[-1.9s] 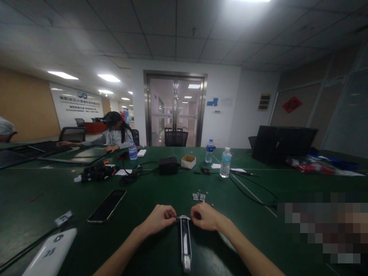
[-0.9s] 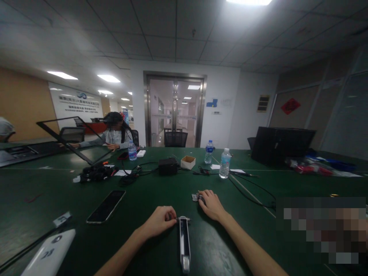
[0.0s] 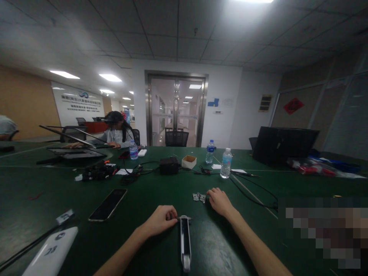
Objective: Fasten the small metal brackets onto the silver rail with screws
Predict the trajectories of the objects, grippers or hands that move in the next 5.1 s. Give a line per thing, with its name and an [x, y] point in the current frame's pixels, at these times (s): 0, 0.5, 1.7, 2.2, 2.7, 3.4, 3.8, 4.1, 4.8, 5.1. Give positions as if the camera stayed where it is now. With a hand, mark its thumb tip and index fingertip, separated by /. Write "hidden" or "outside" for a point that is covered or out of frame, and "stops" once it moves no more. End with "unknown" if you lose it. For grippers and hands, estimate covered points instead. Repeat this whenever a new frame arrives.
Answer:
right hand: [211, 197]/[207, 196] [212, 201]/[212, 203] [186, 214]/[183, 215] [183, 215]/[181, 216] [183, 214]/[183, 214] [197, 220]/[194, 220] stops

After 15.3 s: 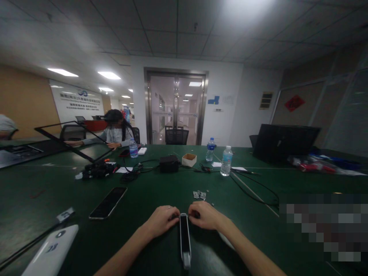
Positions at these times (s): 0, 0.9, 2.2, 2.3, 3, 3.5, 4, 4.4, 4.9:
small metal bracket: [196, 195] [196, 195] [196, 195] [196, 194] [187, 195] [176, 209] [176, 209] [172, 211] [169, 218]
small metal bracket: [203, 195] [203, 195] hidden hidden hidden [180, 211] [182, 211] [194, 211] [196, 217]
left hand: [177, 220]/[180, 218] [178, 220]/[180, 218] [179, 221]/[181, 218] [178, 221]/[181, 218] [178, 212]/[178, 209] [181, 214]/[178, 208] [178, 208]/[178, 210] [170, 215]/[172, 210] [166, 224]/[170, 216]
right hand: [191, 218]/[190, 218] [190, 220]/[187, 215] [194, 203]/[194, 193] [193, 202]/[195, 192] [190, 205]/[186, 191] [183, 212]/[174, 206] [185, 209]/[177, 205] [197, 211]/[192, 206] [195, 224]/[192, 214]

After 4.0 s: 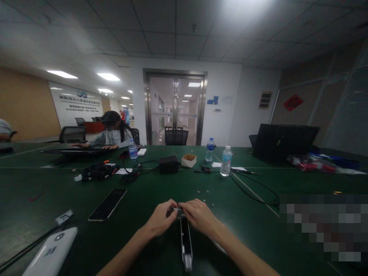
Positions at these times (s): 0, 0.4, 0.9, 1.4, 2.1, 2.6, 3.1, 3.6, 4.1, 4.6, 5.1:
small metal bracket: [176, 210] [171, 212] [169, 219] [169, 220] [169, 221] [169, 220] [170, 220] [170, 220] [172, 221] stops
small metal bracket: [182, 212] [194, 212] [196, 217] [196, 222] [196, 223] [196, 223] [196, 222] [196, 222] [196, 223] [195, 219] [194, 220]
left hand: [178, 209]/[178, 211] [170, 216]/[172, 211] [166, 225]/[170, 217] [167, 227]/[170, 218] [166, 229]/[171, 218] [170, 230]/[171, 220] [172, 228]/[175, 220] [173, 228]/[174, 219] [175, 228]/[176, 219] [174, 222]/[175, 221] [173, 221]/[175, 221]
right hand: [185, 210]/[177, 206] [197, 212]/[192, 207] [195, 225]/[192, 215] [193, 221]/[191, 218] [194, 220]/[192, 216] [194, 220]/[192, 217] [194, 220]/[192, 216] [194, 221]/[192, 217] [194, 221]/[192, 217] [194, 225]/[194, 216] [197, 226]/[195, 217]

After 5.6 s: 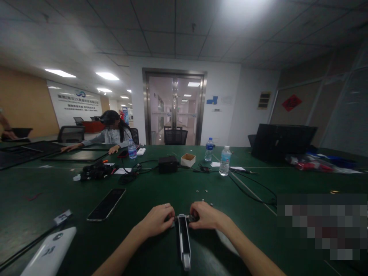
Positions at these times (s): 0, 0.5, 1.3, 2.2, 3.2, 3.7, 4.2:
tiny metal screw: [197, 191] [197, 191] [197, 191] [197, 191] [197, 191] [197, 195] [197, 199]
right hand: [191, 226]/[192, 217] [197, 202]/[198, 199] [207, 196]/[205, 197] [192, 216]/[190, 218] [191, 215]/[189, 214] [198, 198]/[196, 191] [199, 200]/[197, 203]

